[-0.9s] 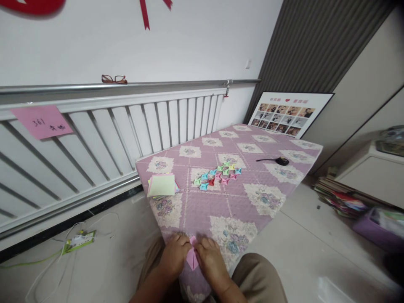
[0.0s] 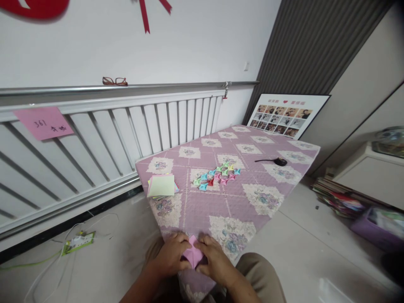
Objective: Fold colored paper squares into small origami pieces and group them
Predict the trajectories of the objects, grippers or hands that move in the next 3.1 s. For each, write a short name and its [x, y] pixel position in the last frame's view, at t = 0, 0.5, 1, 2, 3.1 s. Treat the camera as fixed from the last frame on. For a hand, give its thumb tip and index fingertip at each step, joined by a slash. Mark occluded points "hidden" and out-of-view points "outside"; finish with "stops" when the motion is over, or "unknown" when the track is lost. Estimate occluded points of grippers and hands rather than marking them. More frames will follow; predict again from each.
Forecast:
left hand: [191, 266]/[194, 250] [186, 244]/[190, 243] [188, 251]/[191, 250] [188, 255]/[191, 249] [189, 244]/[190, 250]
right hand: [199, 269]/[193, 248] [198, 263]/[193, 245] [196, 275]/[190, 245] [195, 255]/[191, 247] [201, 246]/[199, 250]

